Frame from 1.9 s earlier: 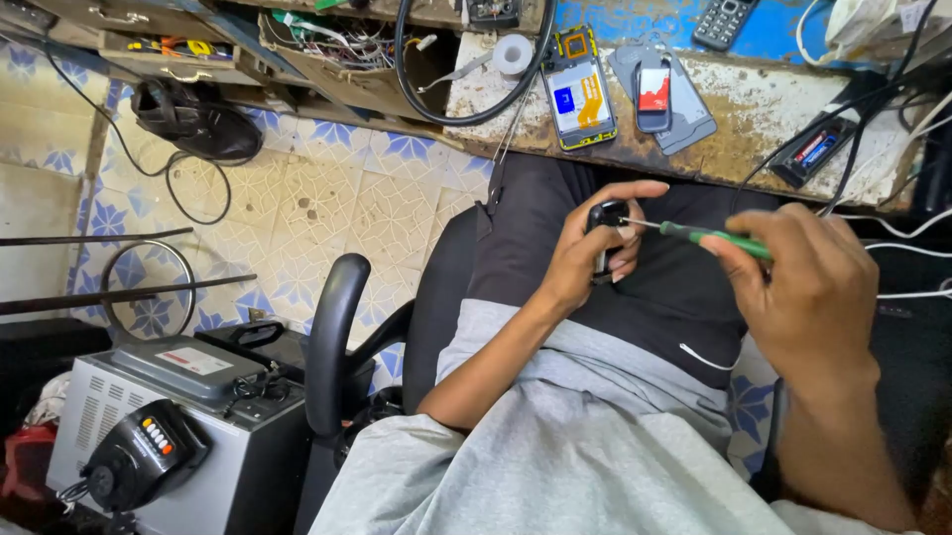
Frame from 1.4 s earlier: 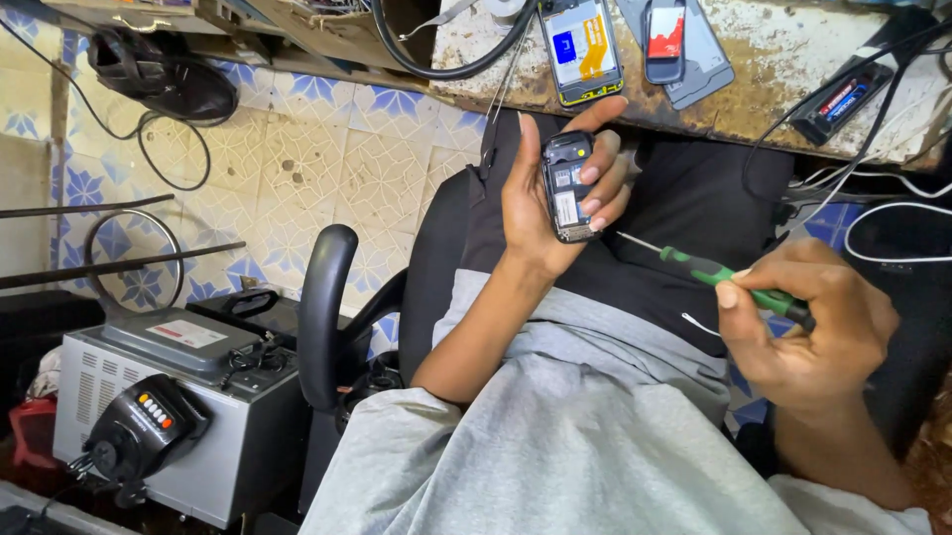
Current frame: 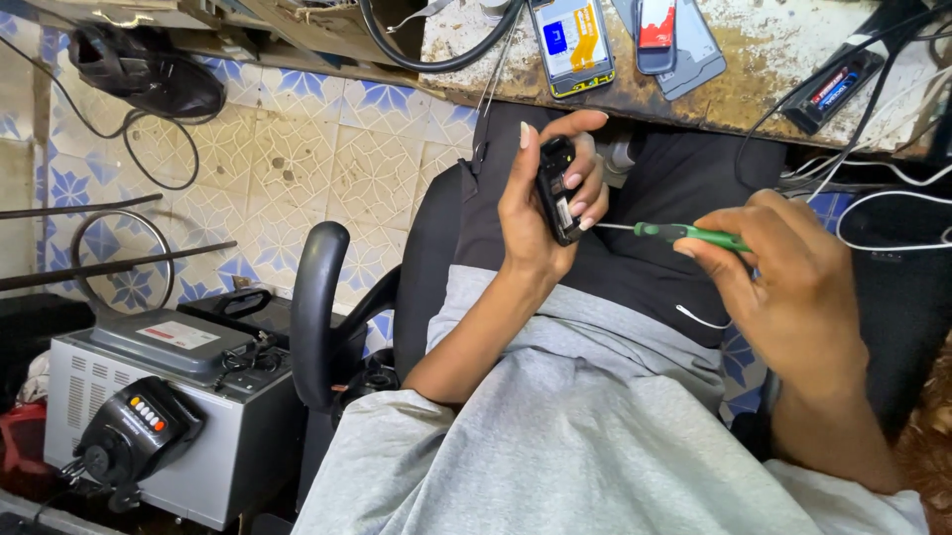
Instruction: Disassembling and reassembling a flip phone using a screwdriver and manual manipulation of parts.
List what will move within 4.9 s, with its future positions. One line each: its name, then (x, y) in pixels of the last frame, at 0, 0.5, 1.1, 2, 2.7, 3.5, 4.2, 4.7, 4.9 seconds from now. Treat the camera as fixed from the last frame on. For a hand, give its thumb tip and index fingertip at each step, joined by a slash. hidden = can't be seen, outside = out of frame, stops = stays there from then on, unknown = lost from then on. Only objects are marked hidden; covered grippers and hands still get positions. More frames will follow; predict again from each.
small black mobile phone: (559, 190) (576, 190) (571, 193) (557, 190) (550, 201) (546, 205) (535, 189) (520, 167) (513, 168)
green-handled screwdriver: (687, 233) (683, 261) (666, 277) (648, 255) (804, 18) (795, 29) stops
red and white phone battery: (656, 22) (656, 22) (656, 22) (656, 22) (656, 22) (637, 18) (567, 172) (556, 139) (547, 140)
left hand: (529, 129)/(601, 120) (546, 127)/(622, 121) (541, 128)/(623, 126) (533, 128)/(599, 123) (505, 144)/(593, 145) (513, 144)/(591, 157) (576, 178)/(572, 138) (556, 145)/(539, 124) (549, 147)/(532, 124)
right hand: (679, 244)/(707, 230) (667, 263)/(690, 263) (662, 275)/(684, 274) (638, 265)/(655, 241) (747, 76)/(764, 58) (680, 23)/(689, 13) (635, 171)/(639, 154) (649, 98)/(647, 90) (660, 42)/(651, 31)

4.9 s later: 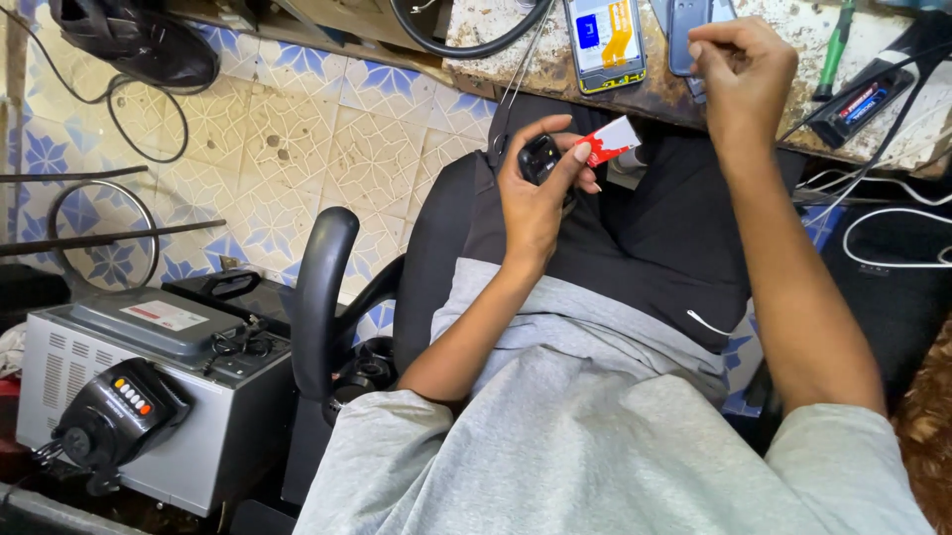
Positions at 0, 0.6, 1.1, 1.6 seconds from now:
small black mobile phone: (543, 165) (545, 196) (528, 222) (505, 206)
red and white phone battery: (608, 143) (596, 142) (535, 205) (452, 203)
left hand: (583, 146)/(565, 121) (554, 150)/(575, 132) (481, 162)/(557, 152) (462, 143)/(537, 130)
right hand: (696, 45)/(688, 33) (619, 153)/(619, 114) (584, 207)/(578, 156) (528, 214)/(504, 179)

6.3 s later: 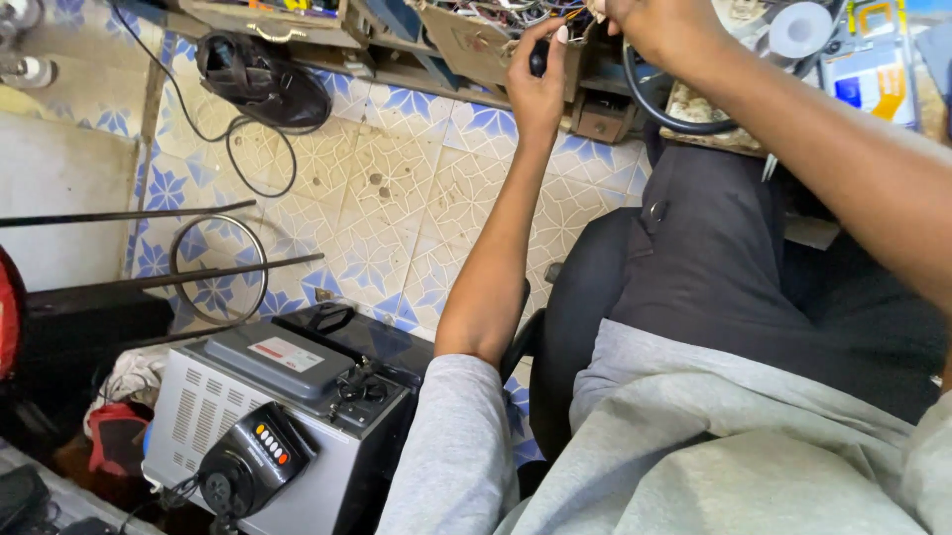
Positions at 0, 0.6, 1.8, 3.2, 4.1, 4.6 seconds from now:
small black mobile phone: (540, 58) (824, 225) (795, 255) (774, 254) (786, 258) (781, 226)
red and white phone battery: hidden (832, 255) (800, 269) (774, 260) (781, 266) (775, 234)
small scrap of brown paper: hidden (891, 194) (853, 219) (835, 206) (851, 216) (746, 284)
left hand: (557, 40)/(564, 25) (878, 200)/(887, 194) (849, 219)/(857, 226) (832, 208)/(837, 214) (815, 183)/(832, 200) (793, 171)/(785, 196)

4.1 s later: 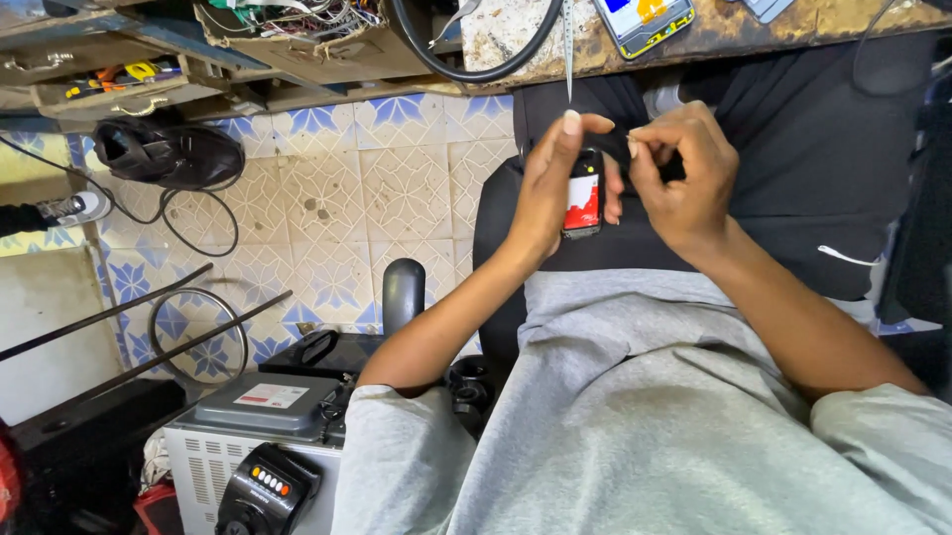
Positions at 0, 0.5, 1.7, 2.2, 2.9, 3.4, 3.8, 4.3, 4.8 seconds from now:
small black mobile phone: (583, 193) (570, 165) (566, 151) (579, 161) (581, 165) (586, 168) (594, 172) (602, 175) (603, 176)
red and white phone battery: (582, 202) (567, 174) (568, 161) (579, 172) (582, 178) (587, 183) (594, 186) (600, 189) (600, 192)
small scrap of brown paper: (626, 135) (564, 227) (593, 163) (585, 151) (587, 155) (590, 160) hidden hidden hidden
left hand: (572, 120)/(607, 125) (553, 114)/(567, 134) (559, 144)/(589, 110) (578, 156)/(607, 120) (585, 163)/(614, 116) (589, 162)/(619, 114) (598, 164)/(624, 121) (606, 169)/(630, 127) (605, 172)/(632, 129)
right hand: (634, 137)/(632, 137) (572, 230)/(573, 229) (600, 168)/(593, 164) (602, 147)/(589, 138) (602, 149)/(591, 147) (601, 161)/(596, 153) (612, 159)/(607, 158) (617, 163)/(616, 161) (612, 173)/(608, 163)

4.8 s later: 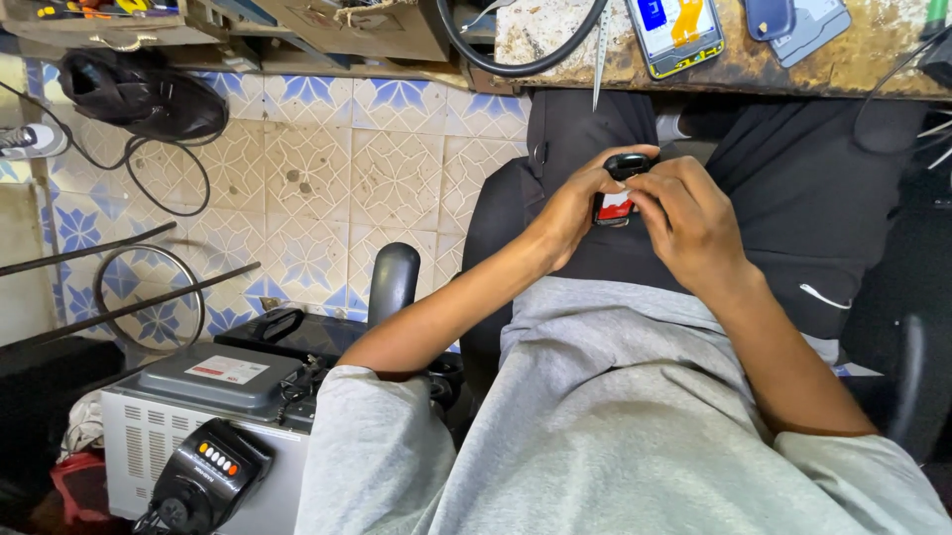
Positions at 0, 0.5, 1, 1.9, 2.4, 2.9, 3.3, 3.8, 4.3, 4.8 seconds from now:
small black mobile phone: (619, 190) (623, 192) (624, 197) (622, 198) (623, 194) (619, 206) (636, 221) (621, 231) stops
red and white phone battery: (614, 205) (622, 205) (623, 209) (620, 211) (620, 206) (616, 218) (616, 224) (616, 233) stops
small scrap of brown paper: hidden (637, 181) (632, 183) (628, 190) (653, 181) (656, 174) (652, 178) (659, 173) (652, 178) (645, 181)
left hand: (620, 186)/(651, 149) (624, 186)/(655, 151) (627, 188)/(659, 160) (626, 189)/(650, 163) (626, 187)/(656, 161) (620, 194)/(641, 180) (630, 243)/(626, 217) (647, 195)/(642, 180) (646, 173)/(648, 172) (649, 179)/(645, 177)
right hand: (631, 188)/(629, 178) (650, 178)/(647, 172) (640, 179)/(639, 172) (640, 188)/(632, 182) (664, 173)/(660, 171) (662, 172)/(661, 162) (658, 177)/(662, 170) (667, 176)/(669, 165) (661, 182)/(657, 176) (653, 178)/(654, 169)

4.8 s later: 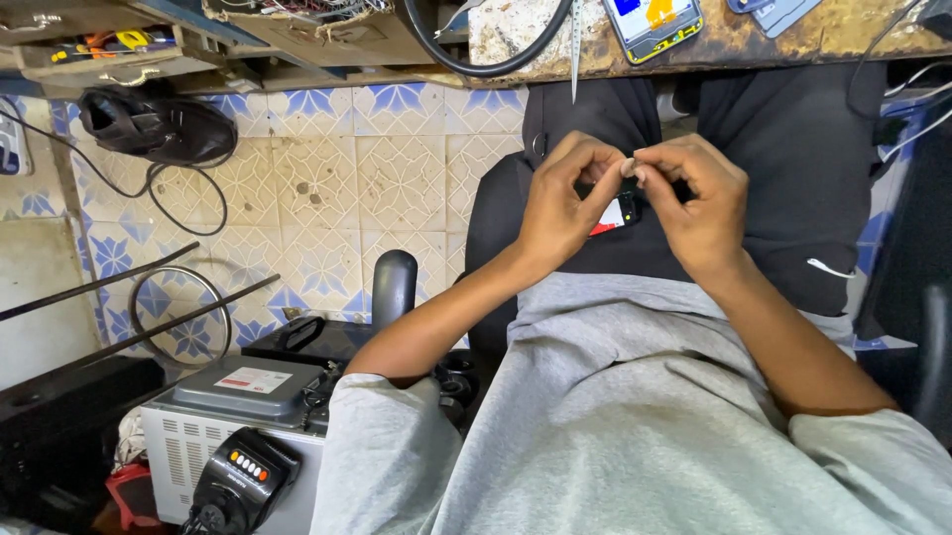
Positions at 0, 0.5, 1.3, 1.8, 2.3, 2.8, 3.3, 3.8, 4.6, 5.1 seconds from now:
left hand: (630, 164)/(626, 162) (638, 172)/(640, 161) (621, 174)/(631, 172) (517, 69)/(520, 47) (572, 107)/(582, 106) (626, 160)/(633, 151) (615, 153)/(625, 153) (616, 164)/(623, 157) stops
right hand: (638, 162)/(637, 153) (654, 161)/(655, 159) (638, 170)/(637, 173) (630, 177)/(626, 183) (641, 165)/(647, 153) (639, 161)/(647, 138) (632, 157)/(627, 151) (631, 164)/(634, 158) (633, 155)/(622, 163) (617, 174)/(627, 158)

